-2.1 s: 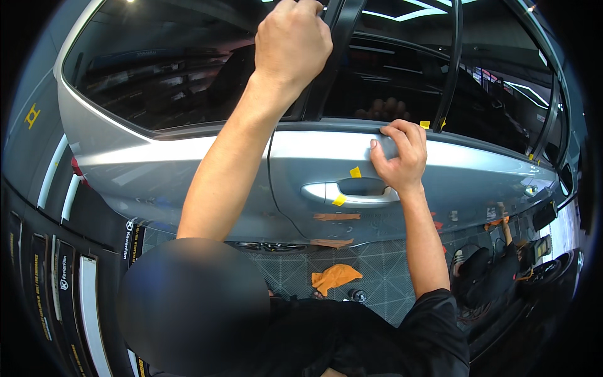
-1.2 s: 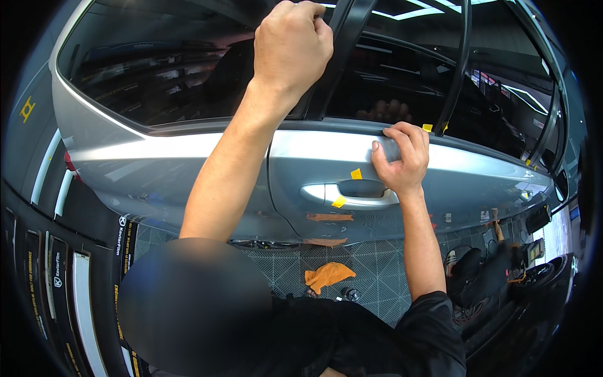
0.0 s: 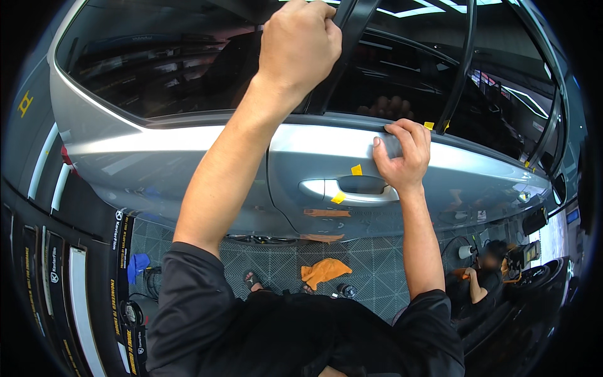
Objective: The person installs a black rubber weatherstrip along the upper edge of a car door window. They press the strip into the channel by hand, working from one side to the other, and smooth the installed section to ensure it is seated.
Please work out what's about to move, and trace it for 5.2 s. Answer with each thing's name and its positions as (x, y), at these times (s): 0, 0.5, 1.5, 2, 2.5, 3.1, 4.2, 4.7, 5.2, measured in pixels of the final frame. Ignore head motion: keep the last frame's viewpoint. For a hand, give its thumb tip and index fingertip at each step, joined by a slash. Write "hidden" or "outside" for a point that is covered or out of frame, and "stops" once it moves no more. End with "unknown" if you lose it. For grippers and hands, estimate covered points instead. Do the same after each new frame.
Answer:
left hand: (326, 20)/(326, 12) (328, 14)/(326, 8) outside outside outside outside outside outside outside

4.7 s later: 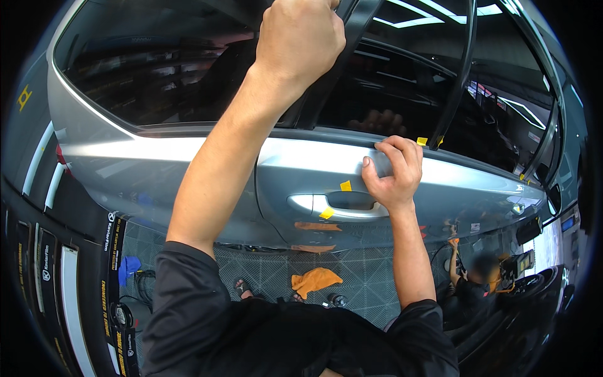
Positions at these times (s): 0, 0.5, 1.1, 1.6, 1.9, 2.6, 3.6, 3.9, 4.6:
small metal blade: hidden hidden hidden hidden hidden hidden hidden (334, 7) (279, 133)
left hand: (330, 7)/(330, 4) outside outside outside outside outside (331, 6)/(331, 1) (326, 19)/(328, 12) (270, 142)/(253, 91)
right hand: (368, 159)/(379, 146) (369, 158)/(379, 145) (367, 159)/(379, 145) (368, 159)/(378, 146) (367, 158)/(378, 146) (367, 159)/(378, 146) (368, 159)/(378, 146) (369, 158)/(378, 146) (380, 148)/(383, 137)

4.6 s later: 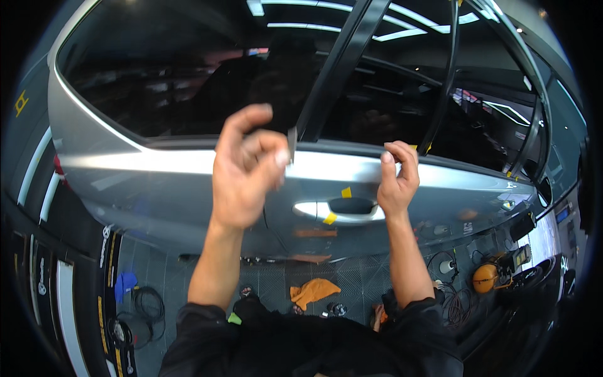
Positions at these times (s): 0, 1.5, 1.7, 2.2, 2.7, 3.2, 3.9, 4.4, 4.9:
small metal blade: (292, 144) outside outside outside (342, 9) (350, 15) (347, 14) (342, 18) (342, 20)
left hand: (287, 152)/(267, 107) (250, 160)/(247, 153) (248, 159)/(245, 152) (262, 164)/(256, 157) (256, 156)/(248, 148) (251, 166)/(242, 158) (258, 135)/(247, 119) (245, 136)/(237, 124) (244, 139)/(234, 127)
right hand: (376, 156)/(378, 147) outside outside outside (355, 4)/(355, 4) (378, 1)/(354, 3) (376, 4)/(349, 4) (374, 10)/(345, 7) (369, 14)/(344, 9)

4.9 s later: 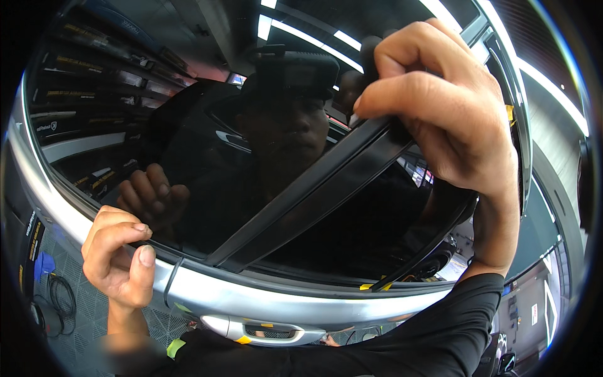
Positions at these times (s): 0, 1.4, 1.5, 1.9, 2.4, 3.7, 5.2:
small metal blade: (353, 120) (354, 117) (357, 121) (356, 122) (364, 115) (334, 129) (342, 113)
right hand: (401, 125)/(371, 104) (399, 121)/(368, 105) (401, 123)/(370, 108) (407, 120)/(368, 108) (401, 98)/(378, 96) (386, 136)/(346, 118) (387, 126)/(352, 109)

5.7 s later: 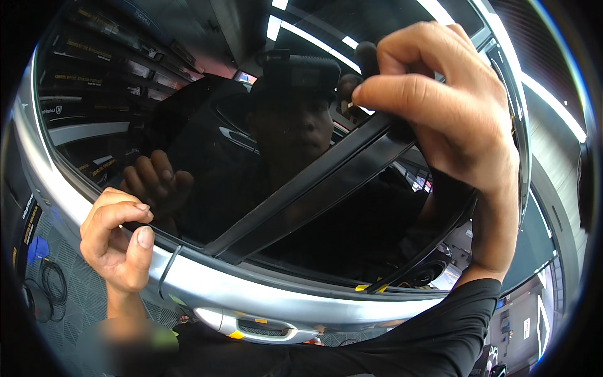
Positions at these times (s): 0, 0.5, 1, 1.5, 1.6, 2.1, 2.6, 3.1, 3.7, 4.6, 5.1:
small metal blade: (351, 105) (342, 127) (339, 137) (330, 140) (329, 118) (421, 84) (407, 46) (403, 52) (398, 55) hidden hidden
left hand: (147, 231)/(140, 209) (148, 230)/(141, 208) (149, 232)/(142, 208) (155, 233)/(146, 207) (155, 230)/(147, 198) (334, 98)/(383, 12) (389, 51)/(414, 40) (411, 40)/(417, 37) (382, 51)/(380, 40) (394, 70)/(396, 62) (394, 70)/(397, 62)
right hand: (398, 125)/(367, 101) (389, 131)/(357, 109) (388, 138)/(357, 123) (382, 139)/(343, 126) (383, 124)/(348, 109) (446, 88)/(443, 44) (513, 47)/(513, 33) (483, 65)/(487, 61) (474, 66)/(476, 65) (468, 58)/(475, 61) (467, 58)/(475, 61)

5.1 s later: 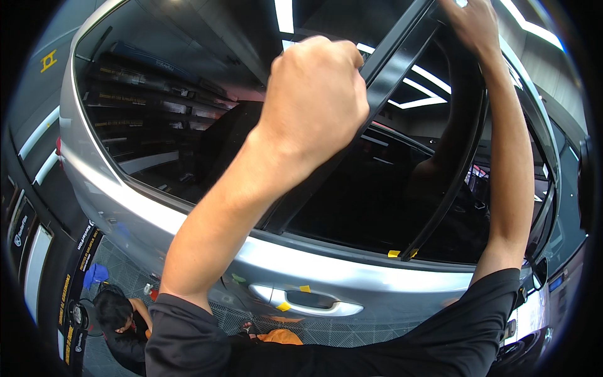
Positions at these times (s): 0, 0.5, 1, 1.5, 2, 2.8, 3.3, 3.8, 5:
left hand: (348, 61)/(353, 54) (351, 63)/(353, 55) (344, 65)/(348, 56) (350, 69)/(351, 63) (354, 56)/(356, 47) (348, 68)/(350, 61) (342, 67)/(343, 61) (343, 77)/(345, 72) (348, 74)/(350, 69)
right hand: (435, 23)/(446, 22) (434, 23)/(446, 23) (434, 21)/(444, 19) (439, 26)/(446, 22) (445, 6)/outside (441, 5)/outside (432, 14)/(442, 8) outside outside

